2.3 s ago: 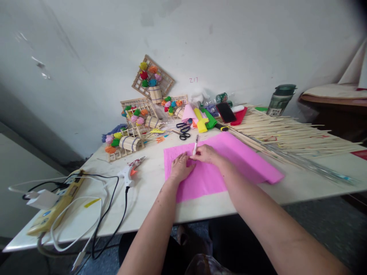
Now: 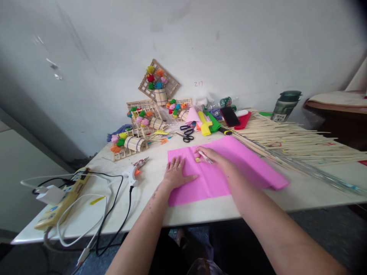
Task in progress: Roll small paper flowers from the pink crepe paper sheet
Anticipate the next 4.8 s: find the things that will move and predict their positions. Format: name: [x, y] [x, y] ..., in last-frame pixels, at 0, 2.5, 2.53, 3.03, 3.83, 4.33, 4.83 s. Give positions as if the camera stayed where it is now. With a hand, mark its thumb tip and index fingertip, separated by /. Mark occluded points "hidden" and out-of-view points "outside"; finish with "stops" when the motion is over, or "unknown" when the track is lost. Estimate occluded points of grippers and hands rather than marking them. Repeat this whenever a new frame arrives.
left hand: [197, 176]/[184, 159] [175, 172]/[168, 160] [175, 172]/[168, 160] [175, 173]/[168, 160] [175, 173]/[169, 163] stops

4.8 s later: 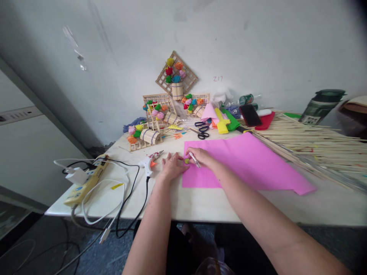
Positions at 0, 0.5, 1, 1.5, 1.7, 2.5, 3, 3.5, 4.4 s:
right hand: [188, 153]/[186, 156] [188, 153]/[186, 156] [189, 155]/[186, 156] [191, 152]/[188, 155] [190, 153]/[188, 156] [190, 158]/[187, 154] [190, 158]/[185, 157] stops

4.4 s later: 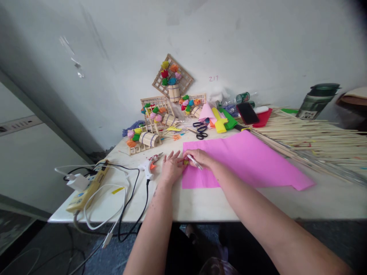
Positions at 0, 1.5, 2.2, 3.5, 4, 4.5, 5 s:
white pen: [195, 161] [195, 147] [201, 143] [188, 145] [186, 146] [184, 147] [188, 146]
left hand: [186, 164]/[186, 159] [196, 170]/[187, 160] [197, 169]/[188, 161] [198, 171]/[186, 161] stops
right hand: [190, 162]/[183, 159] [185, 153]/[187, 157] [189, 146]/[189, 147] [182, 156]/[185, 157] [180, 157]/[185, 158] [180, 158]/[184, 159] [181, 155]/[185, 157]

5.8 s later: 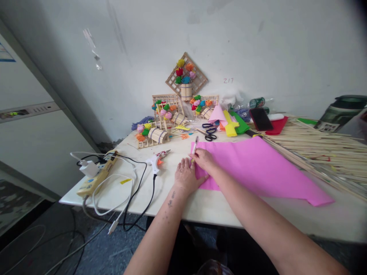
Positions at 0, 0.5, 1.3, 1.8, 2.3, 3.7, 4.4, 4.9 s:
left hand: [208, 176]/[193, 160] [208, 176]/[193, 160] [208, 176]/[194, 160] [208, 175]/[194, 160] [204, 173]/[194, 160] [199, 169]/[195, 160] stops

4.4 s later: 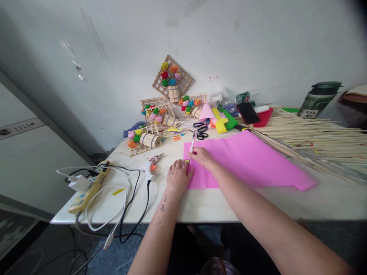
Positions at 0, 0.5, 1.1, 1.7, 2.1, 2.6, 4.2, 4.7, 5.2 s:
right hand: [187, 153]/[191, 157] [186, 155]/[192, 159] [185, 158]/[191, 160] [186, 157]/[190, 159] [185, 158]/[190, 160] [185, 160]/[189, 161] [184, 162]/[187, 161] [184, 162]/[187, 162] [186, 155]/[187, 155]

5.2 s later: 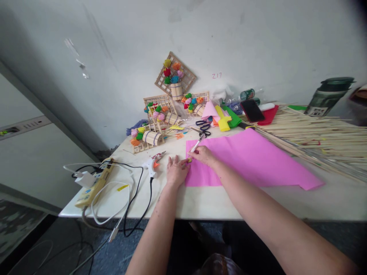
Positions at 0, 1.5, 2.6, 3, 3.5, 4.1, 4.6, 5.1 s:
white pen: [196, 146] [212, 152] [208, 157] stops
small yellow disc: [189, 160] hidden [196, 160] hidden hidden hidden [197, 158] [196, 158]
left hand: [189, 165]/[188, 160] [196, 160]/[197, 161] [196, 160]/[193, 157] [204, 169]/[199, 160] [206, 170]/[199, 159] [205, 168]/[199, 160] [207, 169]/[199, 159] [209, 168]/[199, 159]
right hand: [189, 153]/[189, 153] [204, 153]/[200, 151] [199, 156]/[197, 154] stops

